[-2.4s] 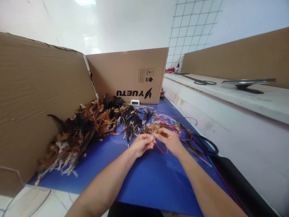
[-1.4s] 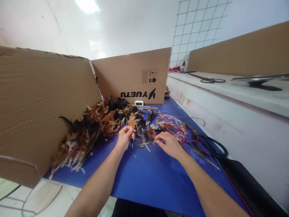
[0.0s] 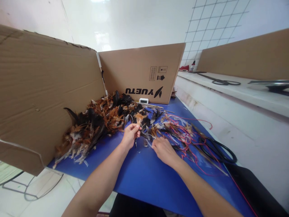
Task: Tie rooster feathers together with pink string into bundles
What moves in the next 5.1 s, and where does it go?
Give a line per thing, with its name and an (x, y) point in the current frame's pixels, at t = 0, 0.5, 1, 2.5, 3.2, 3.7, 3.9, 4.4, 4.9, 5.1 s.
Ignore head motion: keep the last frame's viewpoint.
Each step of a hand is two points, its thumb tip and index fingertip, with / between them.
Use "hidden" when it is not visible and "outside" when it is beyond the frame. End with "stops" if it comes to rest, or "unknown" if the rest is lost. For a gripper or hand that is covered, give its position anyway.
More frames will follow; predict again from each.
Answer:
small bunch of light brown rooster feathers: (139, 120) (140, 121) (145, 123) stops
piece of pink string: hidden hidden hidden hidden (181, 130) (173, 128) (175, 126) (181, 127) (180, 132) (181, 138)
left hand: (141, 125)/(139, 127) (142, 126)/(140, 129) (145, 128)/(143, 131) stops
right hand: (154, 144)/(154, 148) (169, 135)/(169, 134) (176, 136)/(172, 136) (170, 132)/(171, 135) (179, 129)/(180, 127) (167, 132)/(164, 133) (177, 126)/(176, 124) (192, 124)/(193, 122) (183, 134)/(182, 129) (187, 141)/(183, 140)

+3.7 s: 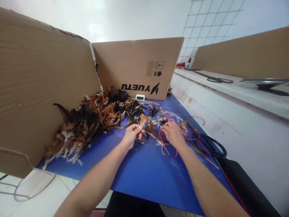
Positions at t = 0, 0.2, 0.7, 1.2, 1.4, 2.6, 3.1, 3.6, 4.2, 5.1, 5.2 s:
small bunch of light brown rooster feathers: (144, 121) (144, 121) (143, 120) (143, 120) (143, 120) (141, 120) (140, 118) (148, 124) stops
piece of pink string: (170, 125) (172, 122) (178, 123) (177, 128) (177, 134) (161, 123) (152, 130) (150, 138) stops
left hand: (144, 127)/(142, 130) (144, 127)/(142, 130) (143, 126)/(141, 129) (143, 126)/(141, 129) (143, 126)/(140, 129) (141, 125)/(139, 128) (141, 125)/(139, 127) (147, 130)/(144, 132) (148, 131)/(147, 134) (149, 130)/(146, 133) (148, 130)/(146, 133)
right hand: (164, 129)/(161, 130) (174, 123)/(173, 121) (189, 121)/(190, 119) (179, 130)/(178, 126) (183, 138)/(179, 136) (164, 122)/(165, 122) (157, 127)/(158, 128) (153, 136)/(155, 138) (152, 137)/(155, 139) (152, 133)/(153, 133) (153, 134)/(153, 132)

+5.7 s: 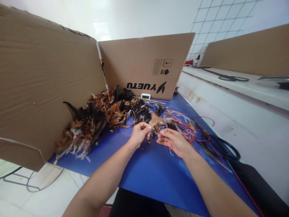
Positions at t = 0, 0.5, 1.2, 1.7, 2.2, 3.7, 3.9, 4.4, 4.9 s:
small bunch of light brown rooster feathers: (155, 121) (158, 123) (161, 126) (163, 129) (160, 126) (145, 113) (141, 111) (143, 114) (156, 124)
piece of pink string: (157, 134) (157, 134) (158, 135) (158, 136) (158, 135) (161, 129) (160, 125) (169, 128) (154, 134)
left hand: (153, 126)/(151, 130) (156, 129)/(153, 131) (158, 131)/(155, 134) (159, 133)/(155, 136) (157, 131)/(154, 133) (142, 119)/(141, 122) (138, 117)/(137, 119) (141, 118)/(139, 122) (153, 127)/(150, 131)
right hand: (160, 132)/(161, 134) (158, 135)/(161, 137) (158, 134)/(162, 137) (158, 135)/(161, 136) (158, 135)/(161, 138) (167, 130)/(167, 131) (170, 129)/(170, 130) unknown

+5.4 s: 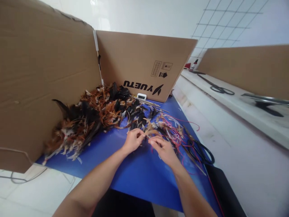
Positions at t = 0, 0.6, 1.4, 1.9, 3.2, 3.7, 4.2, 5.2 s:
small bunch of light brown rooster feathers: (151, 132) (147, 133) (150, 131) (153, 133) (161, 136) (160, 137) (160, 138) (158, 137)
piece of pink string: (151, 145) (153, 143) (151, 144) (151, 151) (153, 139) (151, 141) (151, 141) (154, 139)
left hand: (145, 135)/(144, 138) (149, 145)/(151, 148) (146, 135)/(145, 138) (146, 137)/(146, 140) (150, 137)/(151, 140) (153, 141)/(149, 139) (153, 142)/(150, 143) (153, 139)/(151, 140)
right hand: (151, 141)/(148, 143) (154, 138)/(153, 141) (152, 146)/(151, 147) (153, 138)/(156, 140) (154, 137)/(159, 143) (154, 140)/(158, 146) (154, 140)/(157, 145) (155, 141)/(154, 138)

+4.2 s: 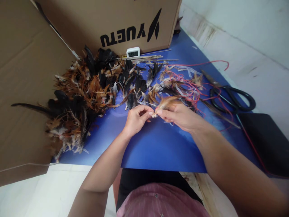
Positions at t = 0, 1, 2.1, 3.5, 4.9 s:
small bunch of light brown rooster feathers: (165, 104) (161, 105) (151, 95) (155, 98) (155, 103)
piece of pink string: (154, 113) (156, 109) (163, 102) (156, 109) (156, 115)
left hand: (156, 113)/(154, 114) (155, 111)/(152, 111) (147, 106)/(144, 107) (150, 108)/(147, 109) (156, 114)/(154, 114)
right hand: (156, 111)/(163, 115) (158, 112)/(156, 107) (168, 104)/(166, 97) (156, 109)/(153, 110) (156, 112)/(159, 114)

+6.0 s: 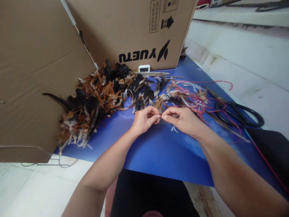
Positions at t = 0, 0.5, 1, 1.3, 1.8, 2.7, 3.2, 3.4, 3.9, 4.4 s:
small bunch of light brown rooster feathers: (159, 105) (158, 106) (162, 104) (164, 103) (162, 104) (160, 106) (161, 105) (161, 105) (164, 115) (169, 123)
piece of pink string: (161, 117) (161, 117) (155, 130) (155, 128) (155, 129) (148, 124) (148, 124) (149, 124) (157, 123) (158, 123)
right hand: (163, 117)/(163, 120) (163, 118)/(163, 121) (166, 111)/(163, 115) (165, 115)/(160, 113) (164, 115)/(163, 117) (164, 114)/(163, 119) (165, 116)/(158, 109) (164, 117)/(157, 112) (163, 116)/(158, 115) (161, 114)/(160, 116)

